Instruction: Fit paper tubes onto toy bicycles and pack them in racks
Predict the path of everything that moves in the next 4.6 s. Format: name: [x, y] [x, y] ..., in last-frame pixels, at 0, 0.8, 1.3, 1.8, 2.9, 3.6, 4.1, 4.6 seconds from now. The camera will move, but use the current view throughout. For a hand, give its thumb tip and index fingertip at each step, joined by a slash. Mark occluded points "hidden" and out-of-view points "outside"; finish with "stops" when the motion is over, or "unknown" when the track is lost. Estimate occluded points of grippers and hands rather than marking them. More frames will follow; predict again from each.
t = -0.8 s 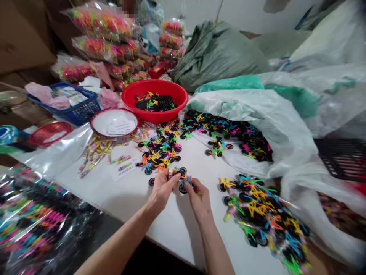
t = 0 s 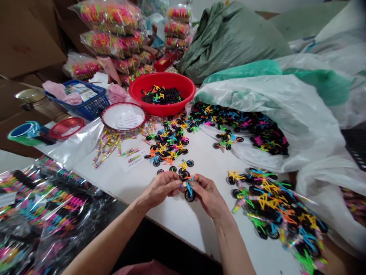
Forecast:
yellow and green toy bicycle: [224, 144] [224, 144] [224, 144] [224, 144] [177, 167] [190, 171] [192, 181] hidden
blue and orange toy bicycle: [233, 138] [233, 138] [233, 138] [233, 138] [233, 138] [233, 138] [233, 138] [221, 132]
bunch of colorful paper tubes: [133, 156] [129, 150] [124, 149] hidden [168, 160] [172, 172] [178, 181] [185, 171]
left hand: [181, 181]/[181, 185] [126, 148]/[129, 146] [125, 149]/[129, 146] unknown

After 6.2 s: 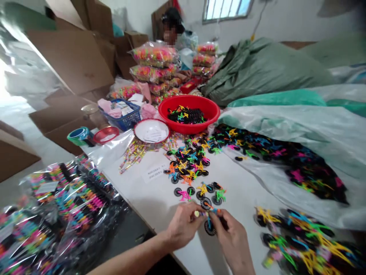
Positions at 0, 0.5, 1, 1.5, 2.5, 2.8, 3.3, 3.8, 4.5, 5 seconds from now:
yellow toy bicycle: hidden hidden hidden [204, 140] [209, 183] [225, 191] [211, 204] [249, 218] hidden hidden
green and orange toy bicycle: [218, 195] [218, 195] [218, 195] [218, 195] [218, 195] [218, 195] [218, 195] [218, 195] [218, 195] [219, 209]
bunch of colorful paper tubes: hidden hidden hidden [182, 163] [197, 181] [196, 185] [197, 198] [209, 210] [207, 182] [211, 195]
left hand: [204, 215]/[207, 213] [169, 154]/[171, 154] [184, 144]/[183, 141] [185, 159]/[187, 161] [212, 183]/[207, 188] [209, 187]/[206, 191] [208, 204]/[207, 204] [214, 210]/[215, 206] [214, 184]/[211, 182] [220, 197]/[213, 199]
right hand: [216, 213]/[217, 221] [231, 207]/[229, 200] unknown

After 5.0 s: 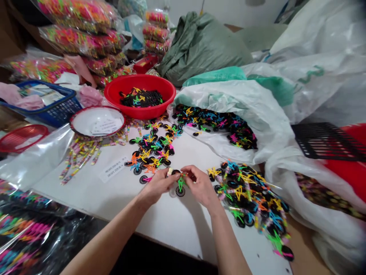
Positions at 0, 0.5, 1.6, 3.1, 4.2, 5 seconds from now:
green and blue toy bicycle: hidden hidden hidden hidden [196, 169] [189, 181]
bunch of colorful paper tubes: [172, 174] [165, 175] [160, 175] hidden hidden hidden
bunch of colorful paper tubes: hidden hidden hidden hidden [101, 150] [160, 172]
left hand: [178, 173]/[174, 177] [172, 179]/[172, 173] [170, 180]/[172, 176] [147, 135]/[143, 132] [106, 157]/[110, 154] [172, 172]/[172, 174]
right hand: [186, 176]/[182, 171] [184, 178]/[184, 180] [244, 156]/[244, 152] [146, 150]/[141, 149] [195, 161]/[199, 159] [186, 179]/[190, 185]

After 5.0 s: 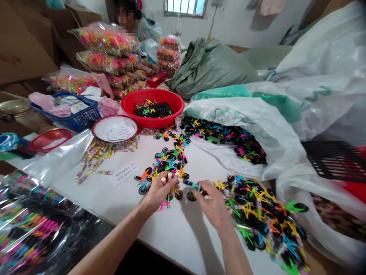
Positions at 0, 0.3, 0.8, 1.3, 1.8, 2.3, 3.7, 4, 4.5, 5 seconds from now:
green and blue toy bicycle: [194, 189] [182, 195] [181, 206] hidden hidden hidden hidden hidden hidden hidden
pink toy bicycle: hidden hidden hidden hidden [182, 155] [177, 170] [253, 192] hidden hidden hidden
green and orange toy bicycle: hidden hidden hidden hidden hidden hidden hidden [172, 153] [164, 159] [166, 163]
bunch of colorful paper tubes: [167, 178] [164, 188] [165, 202] [95, 189] [161, 167] [160, 161] [158, 184] [153, 172] [151, 155] [153, 162]
left hand: [178, 179]/[178, 181] [178, 191]/[179, 191] [179, 202]/[175, 212] [91, 193]/[98, 188] [164, 163]/[166, 165] [171, 162]/[168, 160] [171, 186]/[172, 182] [160, 172]/[162, 170] [160, 154]/[158, 151] [158, 163]/[158, 161]
right hand: [192, 187]/[195, 194] [184, 186]/[185, 194] [179, 201]/[184, 210] [197, 160]/[197, 156] [184, 157]/[183, 153] [179, 169]/[174, 167] [233, 172]/[234, 169] [176, 149]/[173, 147] [170, 159]/[165, 153] [170, 166]/[167, 154]

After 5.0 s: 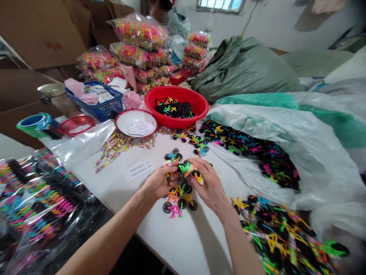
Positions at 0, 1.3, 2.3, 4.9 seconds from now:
green and orange toy bicycle: [185, 170] [202, 213] [201, 220] hidden
bunch of colorful paper tubes: [170, 167] [177, 203] [179, 211] hidden
left hand: [176, 169]/[176, 165] [195, 209]/[194, 210] [199, 218]/[195, 223] [90, 182]/[101, 182]
right hand: [190, 174]/[187, 160] [206, 207]/[207, 213] [203, 214]/[204, 218] unknown

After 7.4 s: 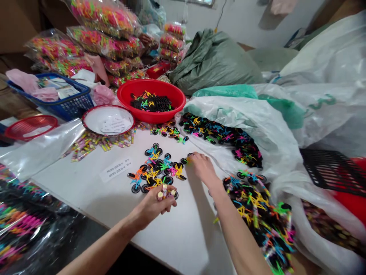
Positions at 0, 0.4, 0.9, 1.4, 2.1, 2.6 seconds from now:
yellow and green toy bicycle: [188, 160] [178, 182] [176, 195] [175, 205] hidden hidden
bunch of colorful paper tubes: [165, 193] [156, 182] [153, 189] [156, 200] [160, 190] [163, 184]
left hand: [174, 195]/[174, 191] [169, 183]/[171, 181] [169, 196]/[167, 196] [172, 204]/[170, 206] [169, 194]/[168, 192] [174, 185]/[176, 183]
right hand: [203, 163]/[195, 159] [184, 179]/[181, 182] [177, 193]/[175, 195] [176, 198]/[175, 204] [197, 180]/[197, 175] [176, 196]/[175, 186]

